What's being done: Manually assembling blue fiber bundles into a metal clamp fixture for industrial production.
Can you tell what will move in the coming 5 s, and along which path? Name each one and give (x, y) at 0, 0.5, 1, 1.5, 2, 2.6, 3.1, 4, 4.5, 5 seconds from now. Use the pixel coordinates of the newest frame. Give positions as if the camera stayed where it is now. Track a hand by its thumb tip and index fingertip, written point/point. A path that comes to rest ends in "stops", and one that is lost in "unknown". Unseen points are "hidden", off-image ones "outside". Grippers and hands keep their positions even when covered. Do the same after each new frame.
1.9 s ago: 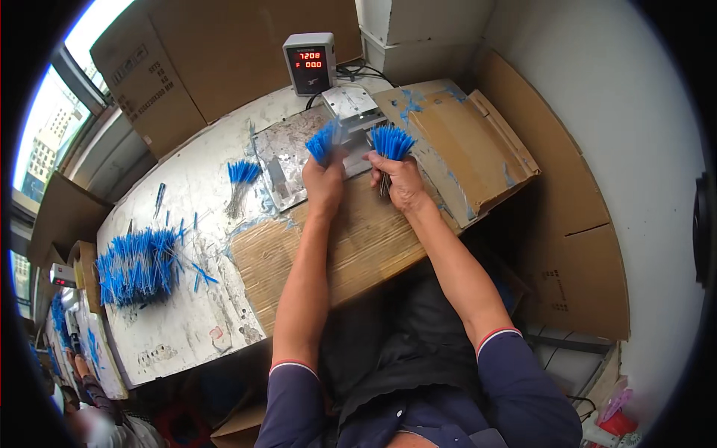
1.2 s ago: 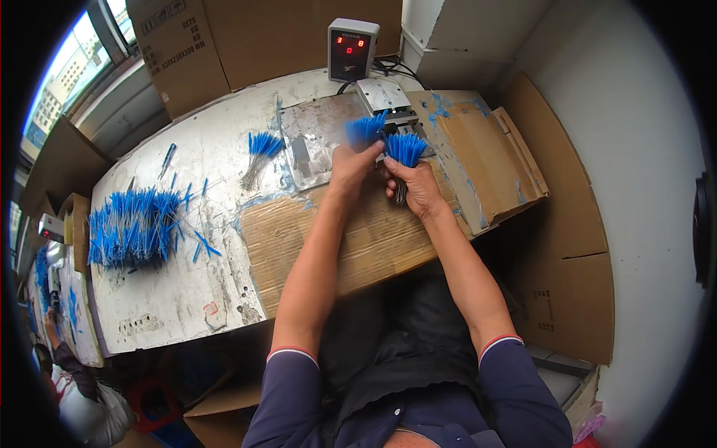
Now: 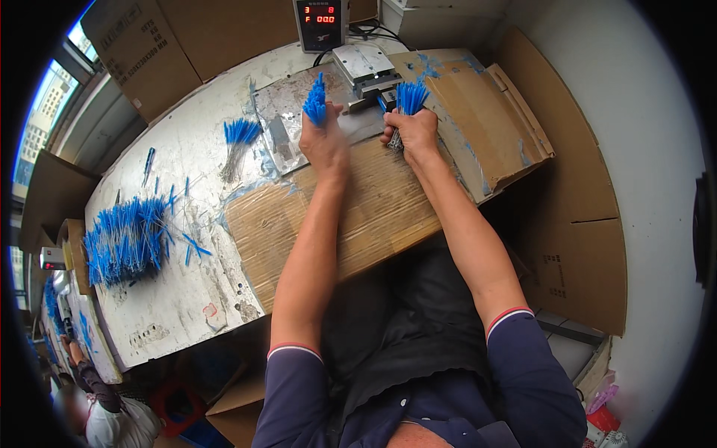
bundle of blue-tipped wire brushes: (317, 109) (360, 107) (364, 108) (332, 102) (352, 103) (360, 104) (341, 99) (360, 103) (343, 97) (346, 100)
left hand: (328, 104)/(330, 104) (351, 117)/(353, 113) (352, 120)/(352, 114) (337, 107)/(330, 105) (344, 113)/(344, 110) (352, 116)/(351, 110) (339, 113)/(333, 110) (352, 117)/(347, 111) (341, 113)/(335, 110) (341, 111)/(336, 107)

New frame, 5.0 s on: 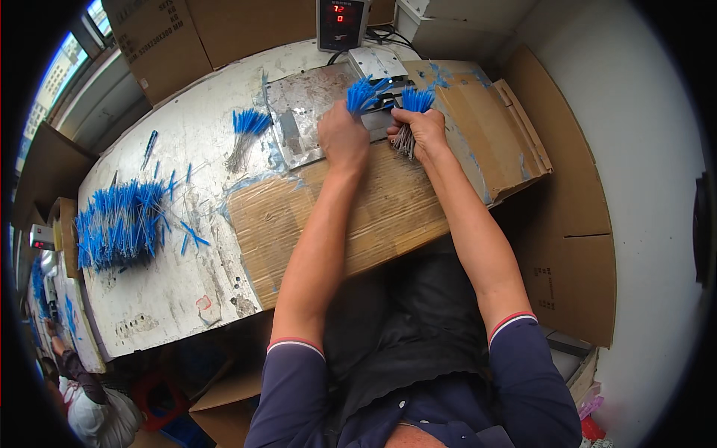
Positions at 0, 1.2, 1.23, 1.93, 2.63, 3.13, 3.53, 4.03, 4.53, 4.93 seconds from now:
bundle of blue-tipped wire brushes: (358, 101) (357, 98) (358, 99) (356, 98) (371, 102) (376, 107) (358, 98) (368, 101) (370, 102) (389, 101)
bundle of blue-tipped wire brushes: (413, 113) (421, 118) (422, 118) (420, 116) (416, 121) (421, 127) (417, 117) (418, 119) (418, 118) (433, 114)
left hand: (353, 111)/(348, 107) (351, 116)/(349, 114) (351, 116)/(349, 113) (349, 113)/(346, 102) (357, 117)/(355, 110) (359, 121)/(360, 110) (350, 115)/(349, 112) (356, 117)/(354, 106) (360, 119)/(359, 114) (375, 114)/(371, 109)
right hand: (393, 112)/(397, 115) (402, 119)/(407, 117) (401, 118)/(407, 116) (398, 118)/(405, 113) (400, 113)/(402, 113) (401, 127)/(405, 127) (397, 122)/(400, 125) (399, 115)/(400, 118) (401, 113)/(406, 109) (415, 113)/(415, 110)

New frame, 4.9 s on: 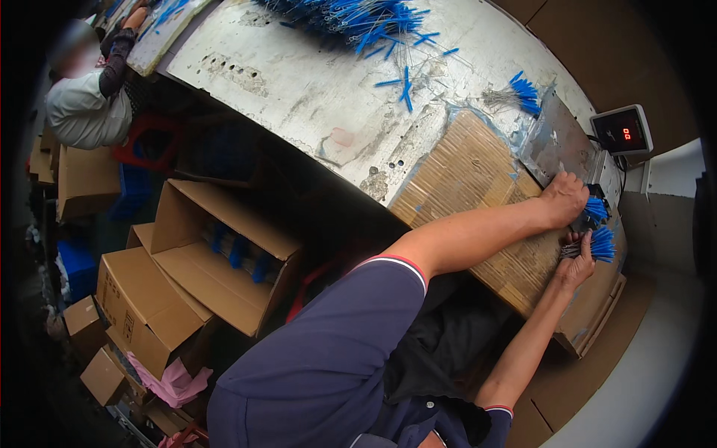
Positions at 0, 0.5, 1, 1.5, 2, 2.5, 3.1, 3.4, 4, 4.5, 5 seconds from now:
bundle of blue-tipped wire brushes: (592, 208) (585, 179) (586, 175) (588, 195) (588, 197) (585, 184) (586, 196) (585, 196) (587, 189) (588, 185) (588, 195)
left hand: (577, 201)/(578, 196) (571, 182)/(574, 178) (574, 180)/(576, 172) (573, 190)/(575, 185) (571, 191)/(573, 190) (569, 184)/(572, 180) (571, 191)/(577, 186) (568, 192)/(577, 187) (570, 188)/(576, 182) (574, 183)/(578, 178) (569, 190)/(577, 186)

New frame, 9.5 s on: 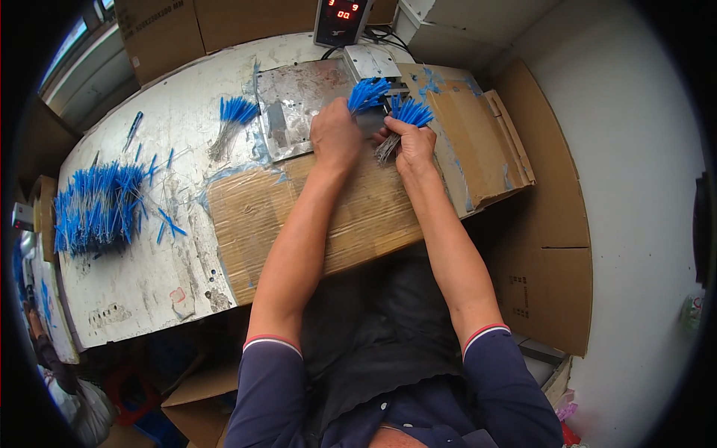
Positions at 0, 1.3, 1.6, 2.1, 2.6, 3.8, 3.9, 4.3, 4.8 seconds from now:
bundle of blue-tipped wire brushes: (363, 99) (355, 95) (363, 98) (368, 104) (351, 90) (361, 96) (361, 98) (363, 99) (350, 93)

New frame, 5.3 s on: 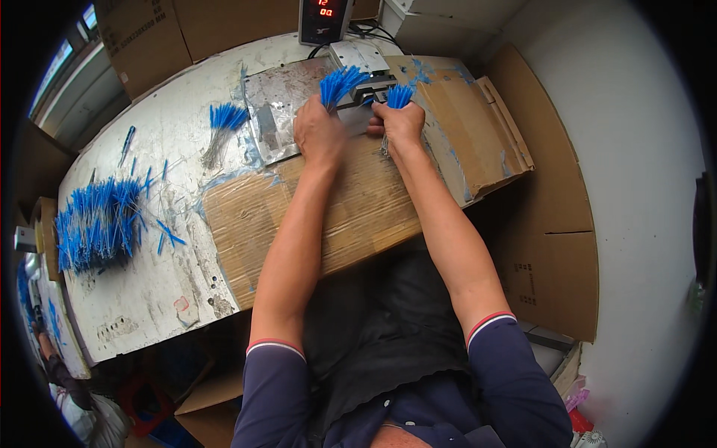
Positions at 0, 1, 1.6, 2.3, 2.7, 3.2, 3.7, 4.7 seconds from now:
bundle of blue-tipped wire brushes: (335, 91) (334, 90) (337, 108) (325, 105) (318, 107) (313, 102) (321, 94) (326, 93)
bundle of blue-tipped wire brushes: (397, 110) (407, 121) (409, 120) (406, 120) (401, 119) stops
left hand: (330, 106)/(326, 103) (334, 104)/(328, 101) (347, 117)/(342, 123) (340, 115)/(337, 122) (330, 118)/(328, 125) (331, 114)/(327, 118) (336, 107)/(333, 113) (336, 107)/(329, 105)
right hand: (375, 104)/(381, 106) (390, 107)/(395, 111) (396, 109)/(397, 110) (392, 107)/(394, 114) (385, 107)/(385, 114) (378, 110)/(376, 117) stops

